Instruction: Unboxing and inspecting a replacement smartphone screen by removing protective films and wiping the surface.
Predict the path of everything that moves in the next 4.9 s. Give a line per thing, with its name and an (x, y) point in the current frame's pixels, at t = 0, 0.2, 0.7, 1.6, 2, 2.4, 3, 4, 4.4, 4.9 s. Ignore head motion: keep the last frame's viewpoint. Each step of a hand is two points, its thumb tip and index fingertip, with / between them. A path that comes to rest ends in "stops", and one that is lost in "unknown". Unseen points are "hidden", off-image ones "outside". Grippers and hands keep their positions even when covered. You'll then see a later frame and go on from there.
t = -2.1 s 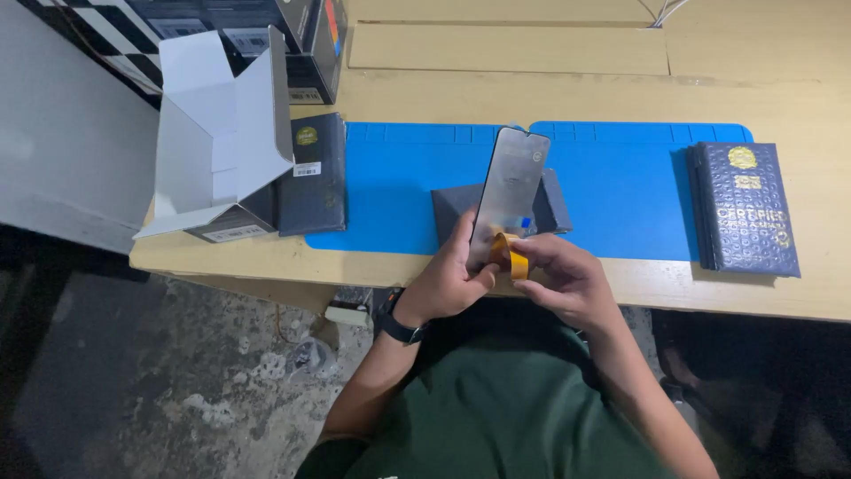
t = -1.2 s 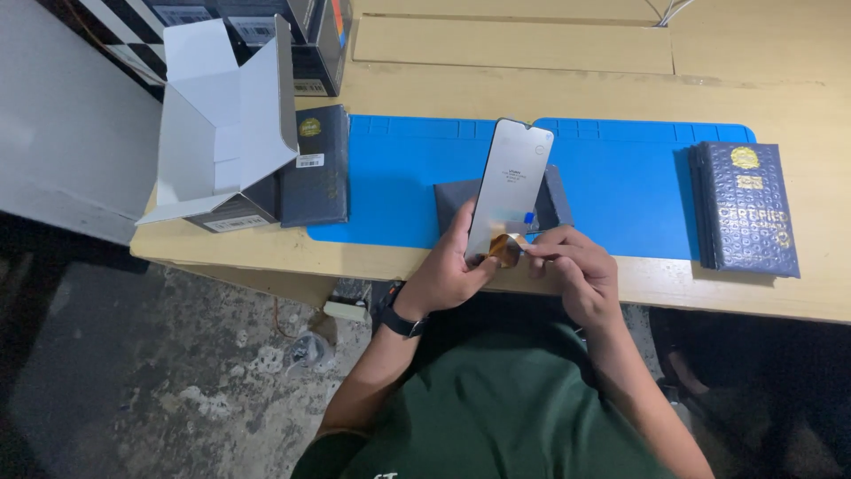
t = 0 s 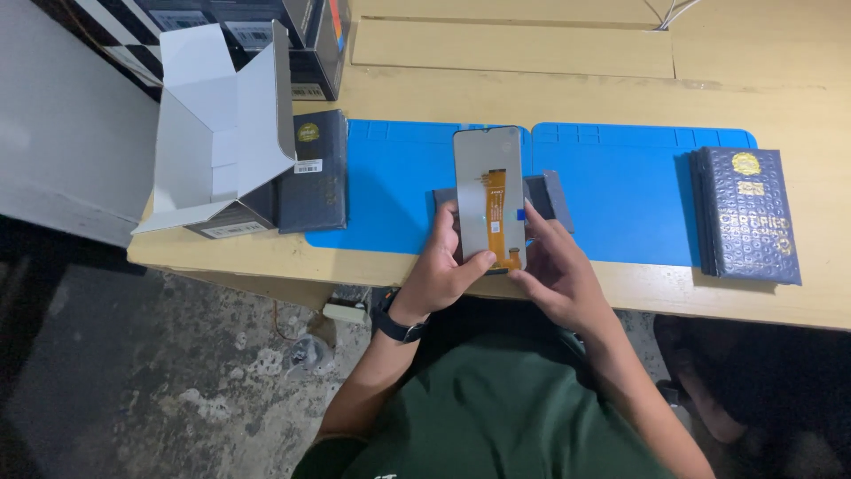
smartphone screen with orange flex cable: (489, 198) (481, 200) (478, 202) (484, 198) (492, 206) (494, 213) (496, 231) (505, 247) (509, 242) (503, 216)
left hand: (502, 260)/(487, 203) (501, 258)/(475, 203) (502, 261)/(470, 199) (497, 261)/(475, 190) (495, 268)/(477, 196) (506, 273)/(492, 197) (500, 292)/(493, 209) (504, 286)/(497, 208) (504, 283)/(491, 205) (508, 270)/(482, 186)
right hand: (508, 273)/(526, 201) (483, 294)/(520, 202) (484, 284)/(520, 203) (534, 271)/(531, 243) (534, 284)/(533, 243) (529, 289)/(524, 247) (520, 242)/(524, 188) (533, 246)/(514, 229) (546, 228)/(521, 209) (544, 213)/(554, 162)

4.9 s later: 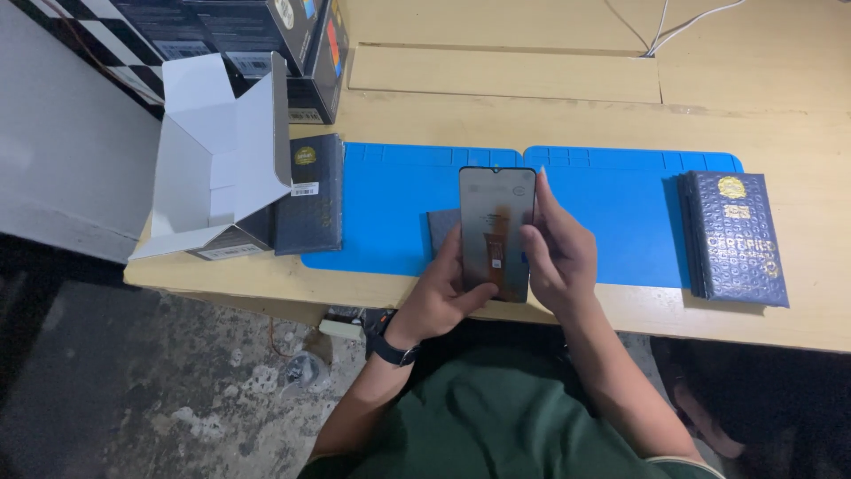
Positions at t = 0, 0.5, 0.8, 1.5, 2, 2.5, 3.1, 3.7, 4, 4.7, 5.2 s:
smartphone screen with orange flex cable: (496, 234) (501, 231) (515, 232) (548, 223) (555, 226) (553, 231) (547, 243) (540, 262) (539, 266) (536, 252) (550, 223)
left hand: (501, 287)/(475, 205) (495, 289)/(484, 208) (525, 322)/(497, 217) (552, 304)/(585, 288) (563, 317)/(579, 312) (566, 319)/(572, 316) (564, 285)/(575, 282) (553, 273)/(572, 262) (551, 272)/(572, 272) (536, 274)/(556, 262) (503, 287)/(518, 277)
right hand: (536, 231)/(545, 182) (513, 248)/(534, 186) (521, 244)/(540, 190) (552, 231)/(526, 211) (555, 228)/(539, 215) (548, 242)/(535, 197) (545, 255)/(527, 192) (544, 277)/(532, 205) (544, 284)/(533, 205) (541, 265)/(556, 193) (544, 237)/(566, 197)

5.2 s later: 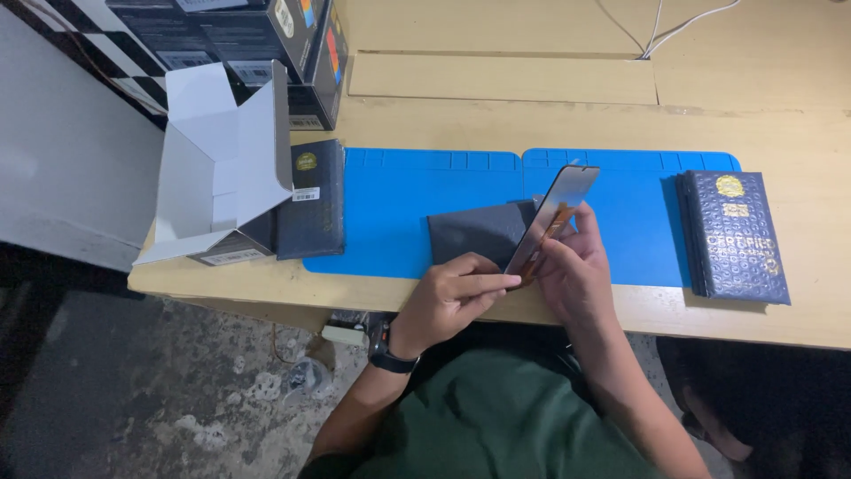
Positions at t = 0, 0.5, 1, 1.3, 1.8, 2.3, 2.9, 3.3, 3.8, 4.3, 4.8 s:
smartphone screen with orange flex cable: (549, 228) (543, 225) (539, 224) (535, 225) (529, 225) (493, 236) (435, 211) (437, 215) (414, 211) (459, 221) (485, 227)
navy padded sleeve: (495, 236) (495, 236) (495, 236) (495, 236) (495, 236) (495, 236) (495, 236) (495, 236) (543, 228) (532, 257) (529, 249)
white barcode sticker: hidden hidden hidden hidden hidden hidden hidden hidden (547, 232) (537, 248) (530, 236)
left hand: (504, 292)/(518, 281) (480, 276)/(496, 271) (488, 286)/(501, 269) (486, 280)/(499, 274) (499, 302)/(497, 269) (463, 269)/(477, 245) (421, 245)/(433, 220) (424, 248)/(435, 223) (403, 248)/(408, 219) (429, 251)/(446, 232) (442, 256)/(456, 242)
right hand: (544, 241)/(565, 201) (541, 244)/(548, 209) (542, 239)/(551, 200) (539, 239)/(547, 202) (532, 249)/(543, 196) (520, 267)/(524, 214) (546, 261)/(552, 215) (555, 268)/(536, 235) (624, 212)/(599, 206) (504, 220)/(508, 180) (541, 236)/(538, 223)

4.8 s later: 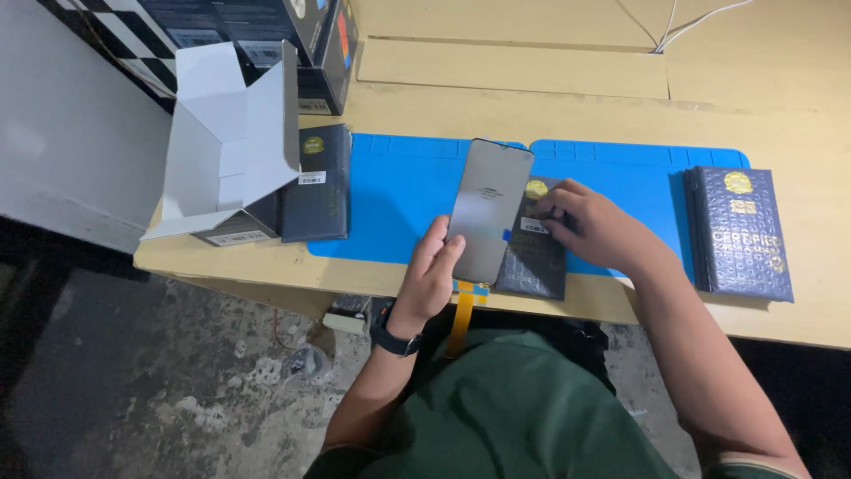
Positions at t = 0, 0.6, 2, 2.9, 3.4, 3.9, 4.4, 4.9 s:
left hand: (444, 241)/(459, 227) (458, 239)/(449, 214) (464, 240)/(464, 209) (459, 246)/(451, 219) (460, 248)/(455, 220) (463, 247)/(465, 226) (467, 243)/(465, 217) (462, 245)/(471, 221)
right hand: (544, 225)/(542, 211) (539, 228)/(529, 218) (524, 221)/(527, 215) (539, 217)/(545, 221) (540, 224)/(535, 214) (541, 222)/(539, 215) (539, 225)/(533, 208) (539, 230)/(540, 214)

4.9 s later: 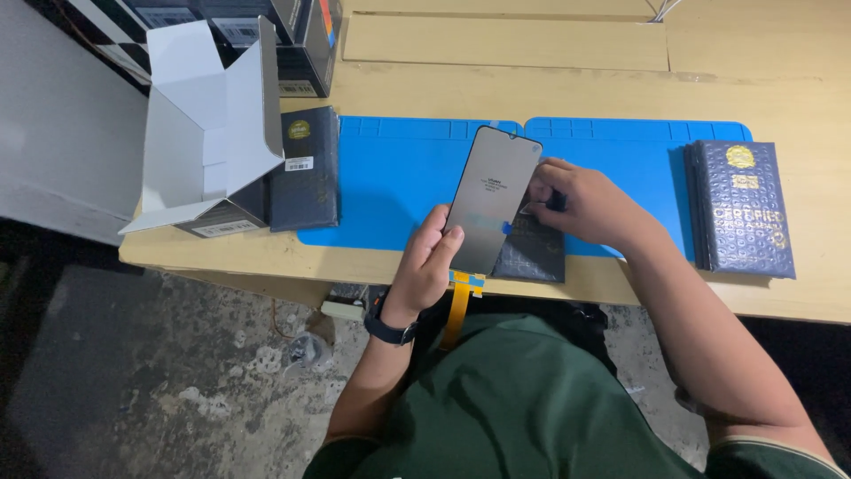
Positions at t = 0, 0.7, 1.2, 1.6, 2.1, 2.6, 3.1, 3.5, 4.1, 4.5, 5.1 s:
smartphone screen with orange flex cable: (491, 201) (490, 199) (491, 201) (491, 201) (495, 202) (509, 205) (518, 210) (506, 207) (504, 204) (483, 194) (490, 195)
white barcode sticker: (531, 208) (531, 207) (532, 207) (532, 208) (546, 201) (561, 194) (578, 187) (603, 211) (562, 208) (499, 199) (491, 203)
left hand: (456, 231)/(464, 205) (460, 230)/(464, 204) (454, 233)/(462, 215) (459, 233)/(467, 241) (456, 237)/(471, 240) (472, 229)/(487, 221) (483, 236)/(501, 224) (475, 234)/(484, 229) (474, 237)/(490, 212) (480, 232)/(483, 205) (484, 242)/(482, 202)
right hand: (535, 213)/(535, 196) (531, 214)/(534, 199) (529, 212)/(537, 198) (531, 211)/(533, 199) (534, 214)/(530, 200) (557, 214)/(538, 194) (585, 184)/(579, 172) (614, 205)/(613, 189) (559, 209)/(582, 201) (494, 193)/(518, 195) (485, 200)/(505, 193)

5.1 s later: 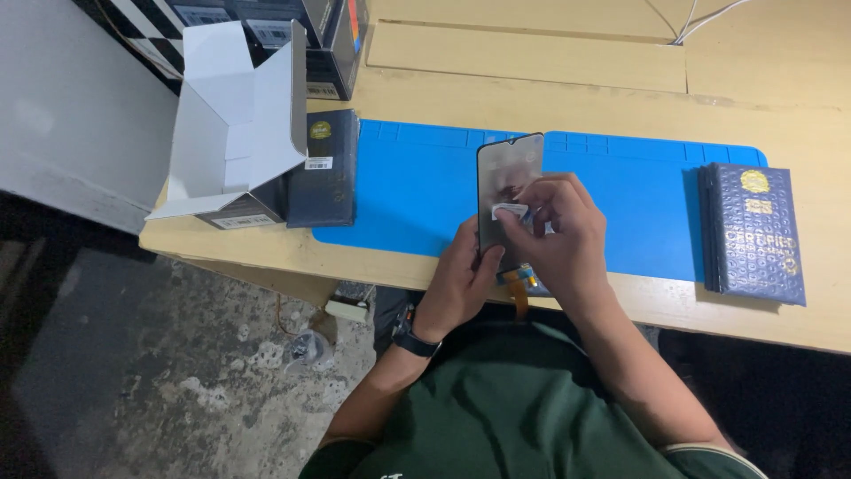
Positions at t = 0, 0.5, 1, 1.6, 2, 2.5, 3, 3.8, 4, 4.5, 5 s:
smartphone screen with orange flex cable: (509, 204) (502, 204) (518, 214) (524, 221) (502, 205) (493, 202) (506, 213) (511, 216) (511, 216) (509, 212) (495, 207)
white barcode sticker: (509, 212) (502, 210) (516, 215) (519, 224) (500, 206) (491, 203) (503, 216) (508, 219) (509, 218) (508, 212) (493, 211)
left hand: (500, 249)/(500, 209) (499, 252)/(494, 212) (501, 250)/(505, 213) (506, 253)/(515, 220) (492, 241)/(495, 213) (480, 236)/(490, 213) (515, 299)/(492, 213) (518, 295)/(494, 216) (513, 291)/(492, 220) (502, 261)/(488, 218) (499, 251)/(481, 202)
right hand: (503, 208)/(523, 202) (513, 207)/(572, 165) (488, 219)/(578, 145) (494, 232)/(585, 139) (560, 268)/(589, 224) (550, 362)/(536, 321) (554, 334)/(548, 300) (532, 238)/(541, 237) (526, 250)/(529, 246) (498, 258)/(507, 261) (497, 234)/(558, 154)

